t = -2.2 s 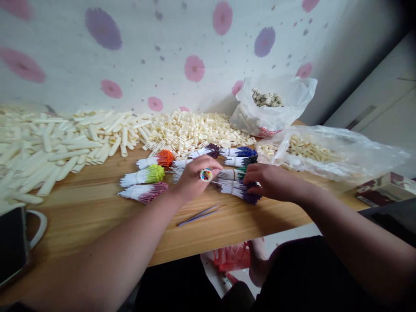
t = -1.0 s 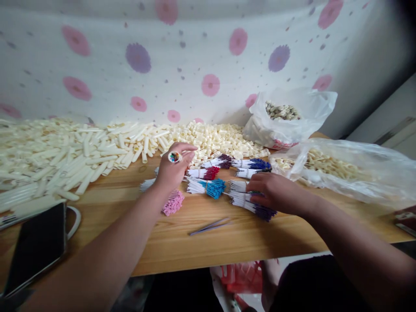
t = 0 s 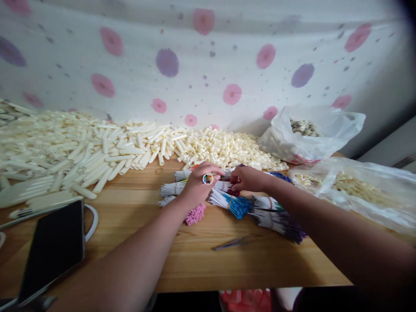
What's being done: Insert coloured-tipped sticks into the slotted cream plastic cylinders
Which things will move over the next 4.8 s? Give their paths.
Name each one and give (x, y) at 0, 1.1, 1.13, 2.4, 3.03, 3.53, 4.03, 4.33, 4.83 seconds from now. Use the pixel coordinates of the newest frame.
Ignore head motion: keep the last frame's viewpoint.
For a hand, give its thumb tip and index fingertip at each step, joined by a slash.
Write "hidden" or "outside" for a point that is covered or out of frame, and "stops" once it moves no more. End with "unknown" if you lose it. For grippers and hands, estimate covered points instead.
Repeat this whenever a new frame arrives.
slotted cream plastic cylinder: (208, 179) (207, 178) (208, 179) (215, 187) (225, 193) (226, 195) (224, 195) stops
left hand: (219, 175)/(225, 176) (219, 176)/(224, 177) (220, 177)/(224, 178) (230, 185)/(235, 187) (238, 191)/(241, 194) stops
right hand: (233, 188)/(234, 185) (264, 171)/(259, 167) (271, 174)/(265, 171) (313, 198)/(306, 194) (318, 210)/(308, 204) unknown

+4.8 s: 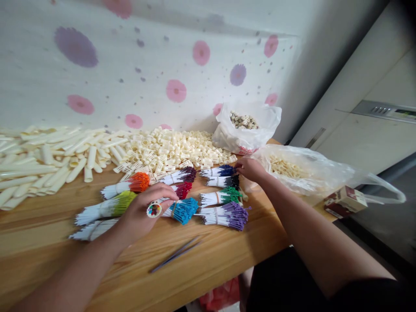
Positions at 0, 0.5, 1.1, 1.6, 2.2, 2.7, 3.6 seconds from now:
slotted cream plastic cylinder: (154, 210) (155, 209) (156, 209) (152, 202) (163, 202) (138, 184) (145, 200)
blue-tipped white stick: hidden hidden (226, 167) (208, 189) (182, 206) (153, 172) (160, 189)
left hand: (173, 200)/(178, 203) (175, 201)/(179, 203) (174, 201)/(178, 203) (176, 199)/(180, 198) (177, 209)/(172, 216) (159, 188)/(154, 191) (172, 201)/(166, 205)
right hand: (238, 169)/(236, 169) (236, 168)/(233, 167) (232, 169)/(228, 166) (216, 185)/(215, 188) (186, 204)/(181, 203) outside (174, 216)/(181, 217)

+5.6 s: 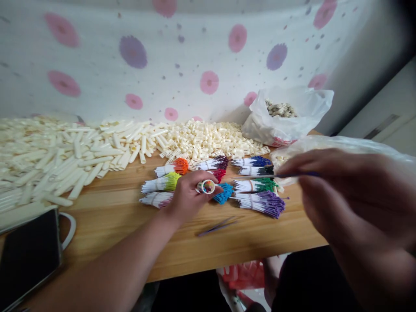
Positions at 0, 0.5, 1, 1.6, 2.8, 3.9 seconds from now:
slotted cream plastic cylinder: (207, 186) (214, 190) (216, 191) (219, 188) (218, 173) (225, 186)
blue-tipped white stick: hidden (253, 208) (245, 212) (231, 193) hidden hidden
left hand: (221, 187)/(218, 186) (223, 193)/(226, 189) (222, 192)/(226, 189) (225, 197)/(226, 184) (216, 178)/(214, 181) (226, 192)/(226, 187)

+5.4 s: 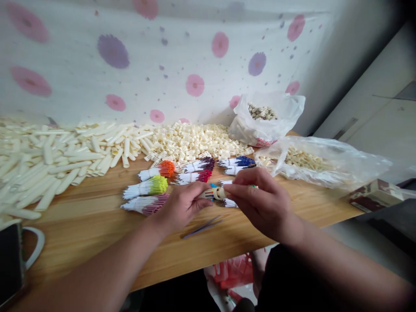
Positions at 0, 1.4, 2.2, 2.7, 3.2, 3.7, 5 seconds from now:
slotted cream plastic cylinder: (211, 193) (211, 187) (219, 214) (222, 259) (121, 210) (163, 147) hidden
small cream plastic cap: (222, 192) (219, 185) (228, 201) (226, 230) (127, 192) hidden hidden
left hand: (213, 202)/(212, 193) (207, 190)/(210, 185) (223, 223)/(223, 220) (224, 262)/(224, 268) (133, 211)/(133, 197) (167, 154)/(169, 150) unknown
right hand: (233, 196)/(224, 190) (226, 187)/(224, 188) (226, 223)/(220, 201) (241, 284)/(223, 226) (301, 216)/(291, 191) (272, 187)/(264, 173) unknown

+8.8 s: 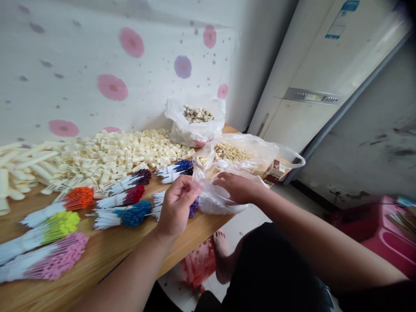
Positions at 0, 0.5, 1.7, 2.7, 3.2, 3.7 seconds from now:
left hand: (198, 187)/(194, 191) (192, 184)/(188, 186) (191, 181)/(188, 184) (186, 180)/(180, 182) (185, 179)/(180, 182) (183, 177)/(179, 181)
right hand: (226, 200)/(213, 186) (216, 189)/(209, 188) (224, 157)/(218, 161) (209, 195)/(205, 191) (223, 151)/(220, 147) (224, 139)/(223, 145)

